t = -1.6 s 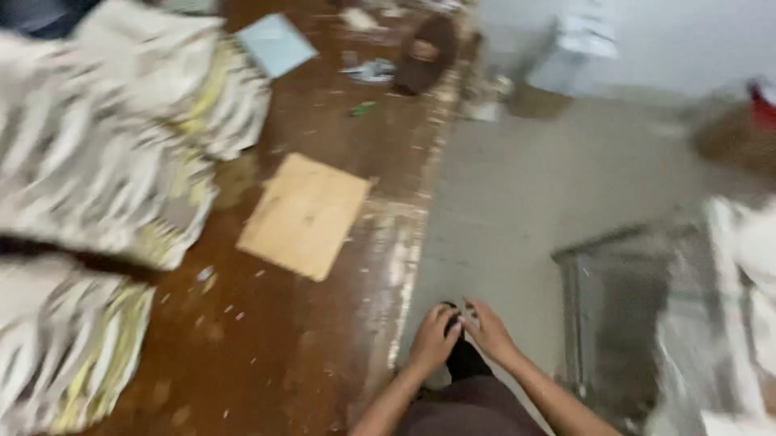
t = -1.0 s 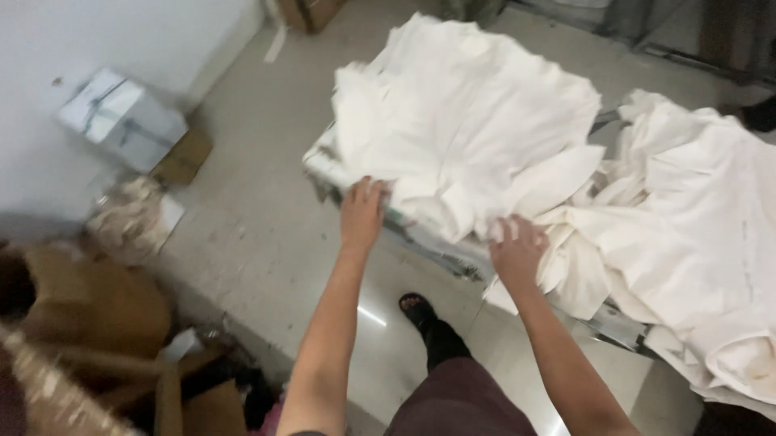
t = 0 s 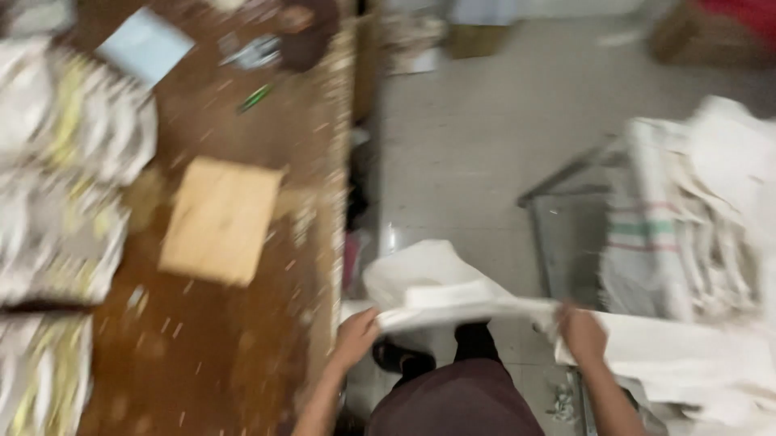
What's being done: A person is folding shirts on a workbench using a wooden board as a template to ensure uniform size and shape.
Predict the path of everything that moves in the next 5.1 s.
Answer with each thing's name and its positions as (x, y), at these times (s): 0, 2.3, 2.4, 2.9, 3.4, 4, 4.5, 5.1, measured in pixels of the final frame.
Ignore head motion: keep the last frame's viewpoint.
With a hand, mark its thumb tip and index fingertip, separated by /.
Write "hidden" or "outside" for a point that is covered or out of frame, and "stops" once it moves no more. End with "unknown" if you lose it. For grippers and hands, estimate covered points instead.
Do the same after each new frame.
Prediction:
wooden folding board: (221, 220) hidden (224, 205) (238, 409) (233, 423) stops
cream long-sleeved shirt: (449, 294) (146, 351) (165, 387) (165, 387) (213, 334) (158, 351) (113, 392) (132, 325)
left hand: (376, 326)/(370, 328) (205, 387)/(191, 385) outside outside outside/(338, 435) outside outside (221, 428)/(220, 428)

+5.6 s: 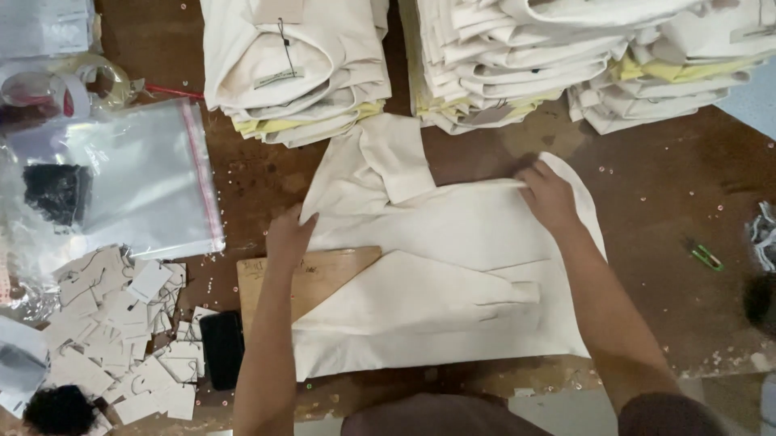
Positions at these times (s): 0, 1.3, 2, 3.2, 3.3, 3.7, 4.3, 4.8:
wooden folding board: (309, 297) (309, 297) (309, 297) (309, 297) (309, 297) (309, 297) (439, 359) (433, 314)
cream long-sleeved shirt: (443, 266) (370, 397) (445, 340) (364, 386) (342, 382) (289, 374) (331, 385) (354, 368)
left hand: (322, 220)/(307, 211) (293, 373)/(309, 343) (456, 345)/(433, 330) (457, 428)/(417, 390) (392, 406)/(365, 396) (278, 401)/(287, 402) (362, 430)/(359, 422) (367, 400)/(355, 391)
right hand: (524, 193)/(522, 184) (332, 284)/(329, 257) (604, 280)/(605, 255) (419, 332)/(414, 332) (356, 339)/(348, 338) (276, 307)/(276, 292) (356, 319)/(350, 313) (436, 342)/(439, 342)

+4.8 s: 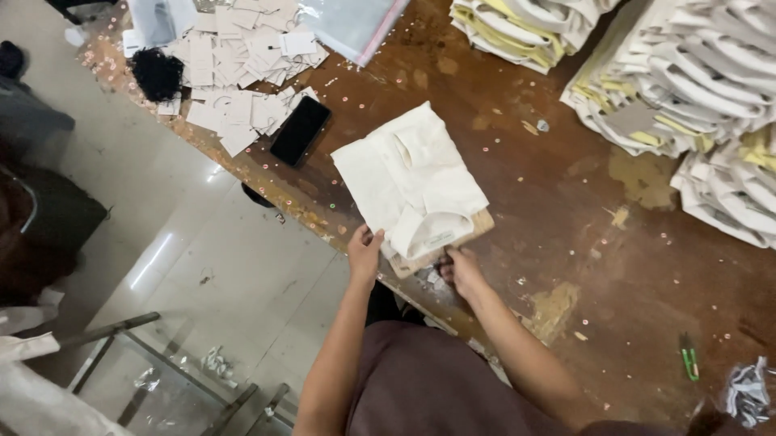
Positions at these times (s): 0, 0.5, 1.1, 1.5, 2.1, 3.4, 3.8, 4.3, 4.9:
wooden folding board: (451, 242) (567, 277) (571, 271) stops
cream long-sleeved shirt: (410, 184) (415, 176) (359, 117) (384, 120) (389, 114) (401, 140) stops
paper hang tag with black string: (297, 44) (297, 44) (297, 44) (309, 45) (380, 141) (388, 236) (392, 225) (398, 209) (395, 218)
left hand: (381, 231)/(371, 224) (390, 225)/(385, 227) (299, 75)/(293, 69) (310, 47)/(307, 30) (385, 151)/(392, 146) (397, 205)/(398, 203) (390, 165)/(391, 173) (400, 191)/(411, 175) (398, 192)/(417, 183)
right hand: (450, 247)/(449, 252) (592, 303)/(619, 316) (356, 150)/(375, 133) (381, 159)/(400, 143) (403, 175)/(397, 181) (394, 219)/(397, 212) (390, 241)/(392, 227) (409, 209)/(409, 208) (405, 206)/(409, 203)

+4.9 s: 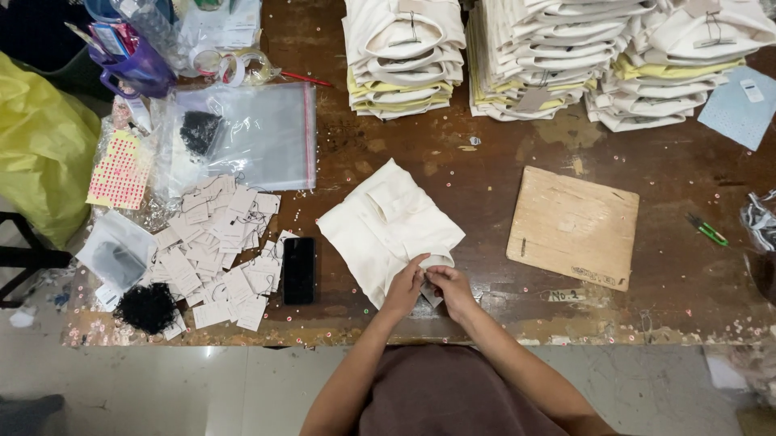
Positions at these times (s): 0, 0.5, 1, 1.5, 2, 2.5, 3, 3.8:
cream long-sleeved shirt: (390, 230) (390, 230) (390, 230) (382, 221) (446, 177) outside outside hidden
paper hang tag with black string: (432, 292) (432, 292) (426, 293) (442, 249) (462, 196) outside outside hidden
left hand: (420, 271)/(428, 254) (419, 273)/(429, 256) (425, 271)/(423, 258) (368, 277)/(355, 284) (440, 195)/(415, 176) outside (588, 35)/(564, 29) outside
right hand: (428, 275)/(428, 270) (427, 272)/(428, 268) (432, 275)/(431, 274) (413, 243)/(407, 225) (452, 169)/(452, 158) outside (739, 46)/(746, 42) outside

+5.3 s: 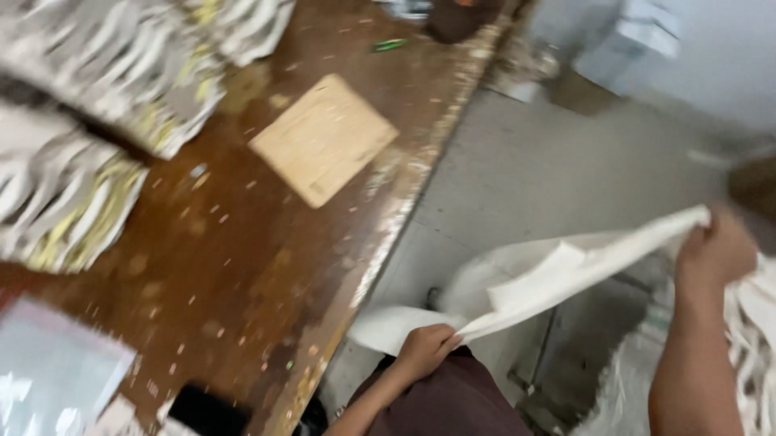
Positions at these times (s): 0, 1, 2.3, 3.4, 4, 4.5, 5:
cream long-sleeved shirt: (558, 279) (299, 208) (291, 212) (296, 201) stops
left hand: (455, 334)/(447, 342) (264, 264)/(242, 259) (283, 201)/(270, 187) (56, 21)/(17, 21) (25, 39)/(30, 50) (90, 86)/(67, 87) (312, 186)/(293, 175)
right hand: (702, 227)/(701, 223) (312, 168)/(309, 146) (351, 105)/(367, 98) outside outside outside (344, 107)/(353, 114)

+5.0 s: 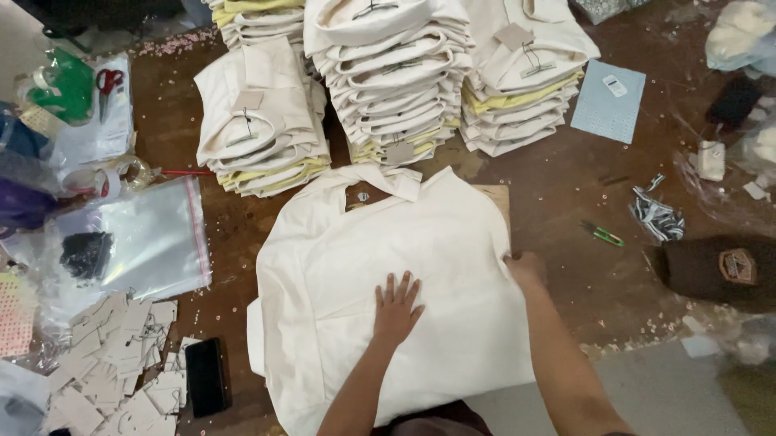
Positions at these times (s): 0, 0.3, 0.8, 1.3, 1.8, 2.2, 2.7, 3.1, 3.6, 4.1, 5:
wooden folding board: (495, 202) (500, 208) (568, 223) (374, 296) (304, 313) stops
cream long-sleeved shirt: (394, 297) (394, 297) (394, 297) (394, 297) (394, 297) (409, 287) (403, 279) (396, 276) (400, 274) (406, 279) (410, 296)
left hand: (424, 306)/(419, 280) (412, 291)/(397, 266) (401, 292)/(392, 264) (253, 399)/(254, 383) (245, 402)/(230, 393) outside (262, 377)/(239, 356) (301, 415)/(297, 406) (303, 354)/(295, 335) (293, 227)/(272, 221) (296, 327)/(290, 325)
right hand: (511, 254)/(512, 263) (521, 253)/(518, 261) (606, 243)/(605, 240) (441, 312)/(439, 312) (420, 386)/(421, 370) (493, 396)/(478, 386) (451, 357)/(465, 337) outside/(343, 393) (459, 307)/(444, 297) (442, 194)/(442, 176) (332, 202)/(342, 204)

